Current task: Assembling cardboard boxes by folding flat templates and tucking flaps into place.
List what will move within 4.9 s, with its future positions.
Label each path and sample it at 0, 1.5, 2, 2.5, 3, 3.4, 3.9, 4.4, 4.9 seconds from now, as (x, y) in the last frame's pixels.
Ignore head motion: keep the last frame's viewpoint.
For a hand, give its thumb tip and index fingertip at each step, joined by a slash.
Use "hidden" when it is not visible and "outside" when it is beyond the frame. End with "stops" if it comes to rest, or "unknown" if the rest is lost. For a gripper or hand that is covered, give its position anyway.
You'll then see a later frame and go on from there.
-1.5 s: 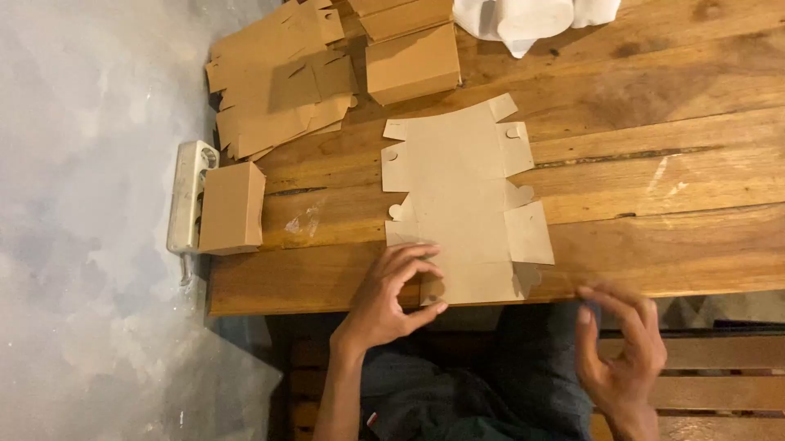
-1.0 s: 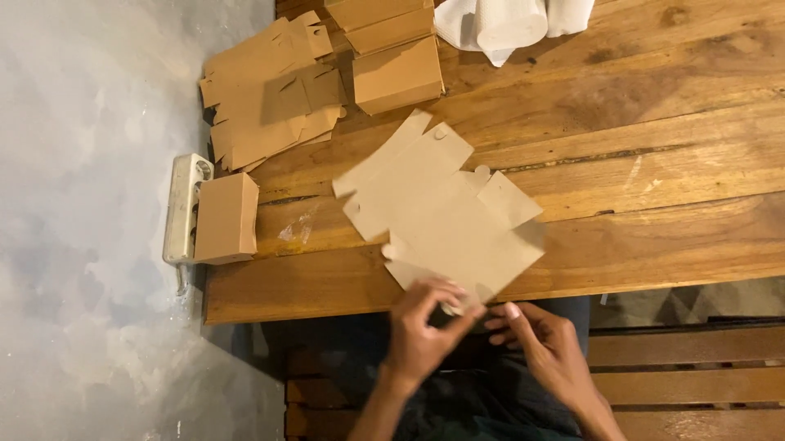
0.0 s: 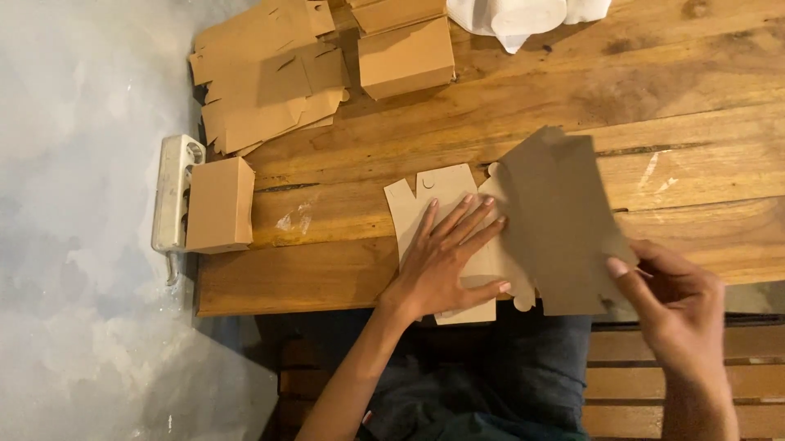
die-cut cardboard box template: (505, 230) (460, 236) stops
left hand: (507, 287)/(504, 218) (467, 276)/(460, 201) (491, 275)/(467, 200) stops
right hand: (612, 269)/(609, 249) (500, 267)/(514, 203) (492, 196)/(519, 144) (503, 261)/(538, 201) (499, 198)/(532, 145) (494, 240)/(529, 175) (495, 244)/(524, 174) (487, 223)/(519, 162) (496, 264)/(519, 172)

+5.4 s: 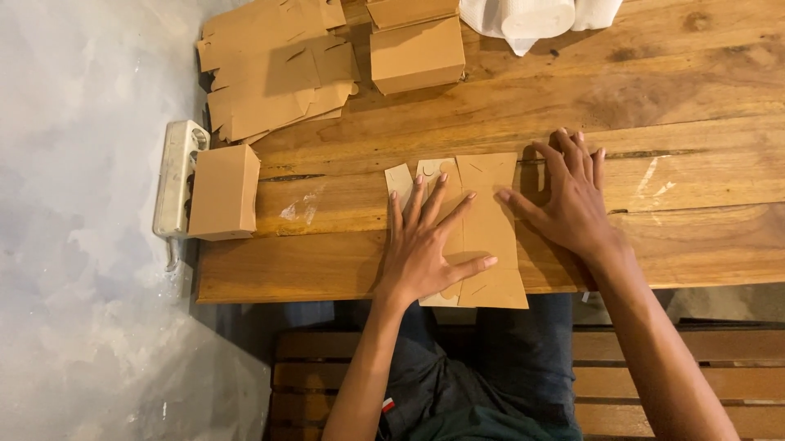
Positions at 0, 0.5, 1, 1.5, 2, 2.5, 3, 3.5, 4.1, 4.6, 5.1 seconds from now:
die-cut cardboard box template: (469, 232) (469, 232) (467, 232) (466, 232) (467, 231) (466, 230) (466, 231) (467, 231) (465, 231) (478, 227) (520, 233)
left hand: (492, 267)/(473, 197) (492, 267)/(473, 197) (462, 227)/(423, 181) (467, 231)/(428, 183) (463, 233)/(431, 181) (463, 232)/(430, 180) (462, 232)/(429, 180) (466, 235)/(428, 183) (467, 235)/(429, 183) (435, 200)/(418, 152) (477, 192)/(459, 157)
right hand: (495, 196)/(532, 143) (504, 273)/(537, 172) (504, 193)/(542, 137) (503, 264)/(537, 180) (504, 198)/(534, 139) (509, 246)/(536, 174) (504, 212)/(533, 148) (499, 236)/(526, 169) (499, 201)/(531, 145) (550, 232)/(548, 213) (709, 249)/(698, 242)

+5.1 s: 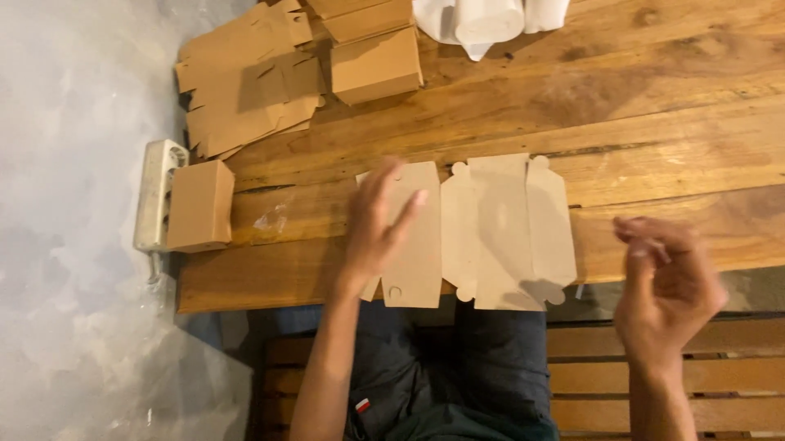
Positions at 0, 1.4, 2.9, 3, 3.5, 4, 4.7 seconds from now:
die-cut cardboard box template: (469, 233) (431, 228) (424, 227) stops
left hand: (421, 195)/(410, 162) (413, 249)/(413, 224) (394, 230)/(367, 163) (396, 249)/(367, 174) (386, 222)/(362, 162) (393, 226)/(367, 161) (388, 228)/(358, 162)
right hand: (641, 240)/(630, 233) (476, 223)/(465, 202) (433, 256)/(425, 218) stops

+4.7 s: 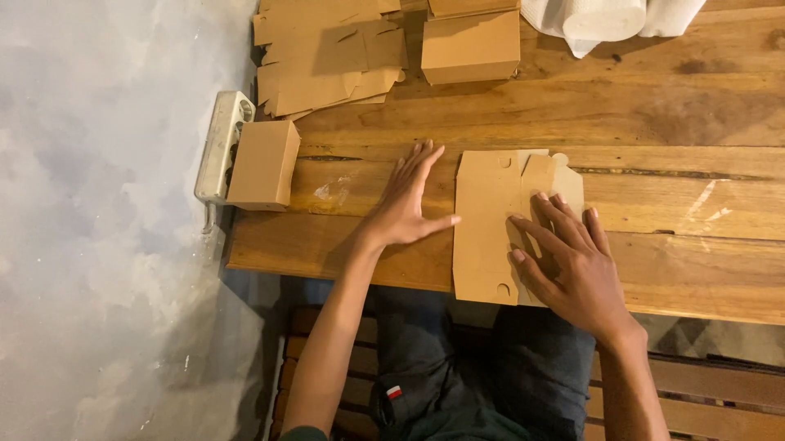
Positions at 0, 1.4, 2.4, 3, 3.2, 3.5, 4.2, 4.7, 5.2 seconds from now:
die-cut cardboard box template: (508, 227) (509, 227) (511, 227) (510, 228) (512, 229) (515, 228) (530, 230) (480, 229) (477, 236)
left hand: (460, 221)/(441, 146) (460, 184)/(444, 134) (464, 227)/(444, 160) (469, 210)/(452, 141) (467, 244)/(453, 170) (472, 263)/(458, 184) (542, 228)/(556, 144) (410, 226)/(402, 165) (485, 318)/(466, 236)
right hand: (517, 258)/(514, 218) (519, 258)/(516, 219) (520, 258)/(517, 219) (520, 259)/(517, 219) (521, 259)/(517, 220) (563, 244)/(565, 197) (573, 249)/(581, 193) (575, 252)/(564, 205) (588, 316)/(577, 278)

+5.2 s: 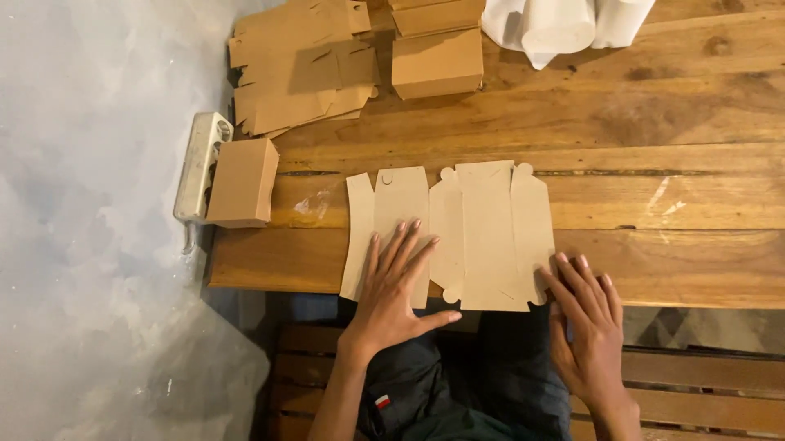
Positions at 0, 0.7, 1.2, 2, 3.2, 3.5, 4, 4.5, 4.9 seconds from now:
die-cut cardboard box template: (449, 236) (453, 226) (463, 195) (451, 189) (454, 186) (453, 185) (451, 185) (456, 184) (457, 194)
left hand: (461, 315)/(438, 237) (487, 267)/(494, 257) (491, 209)/(495, 207) (511, 187)/(513, 192) (522, 193)/(524, 196) (521, 196)/(522, 199) (521, 193)/(519, 194) (506, 215)/(506, 171) (508, 275)/(499, 255)
right hand: (558, 306)/(544, 270) (553, 292)/(547, 275) (551, 216)/(554, 193) (527, 193)/(527, 196) (544, 205)/(539, 183) (540, 204)/(537, 189) (535, 202)/(531, 188) (530, 191)/(532, 189) (531, 188)/(542, 197)

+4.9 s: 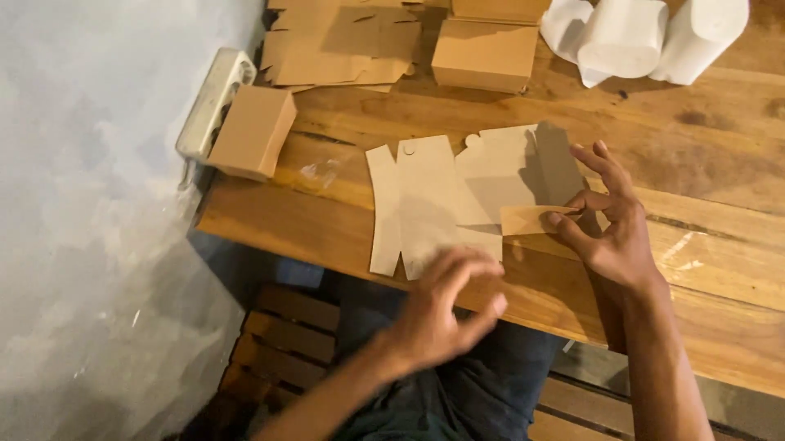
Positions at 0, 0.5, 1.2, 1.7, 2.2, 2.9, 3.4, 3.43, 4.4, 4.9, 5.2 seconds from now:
die-cut cardboard box template: (471, 201) (483, 181) (488, 177) (495, 173) (497, 176) (501, 173) (503, 176) (503, 177) (502, 169) (504, 168) (508, 160)
left hand: (503, 299)/(499, 276) (462, 300)/(440, 257) (475, 221)/(479, 217) (505, 229)/(506, 211) (508, 226)/(520, 198) (509, 237)/(516, 209) (518, 237)/(530, 207) (518, 238)/(530, 206) (503, 230)/(529, 199) (507, 232)/(524, 211) (506, 219)/(524, 205)
right hand: (549, 215)/(558, 226) (549, 221)/(564, 242) (554, 226)/(555, 228) (541, 227)/(534, 224) (550, 215)/(544, 223) (540, 222)/(535, 226) (528, 233)/(532, 224) (529, 233)/(532, 224) (529, 230)/(530, 223) (531, 232)/(534, 227) (562, 209)/(545, 207)

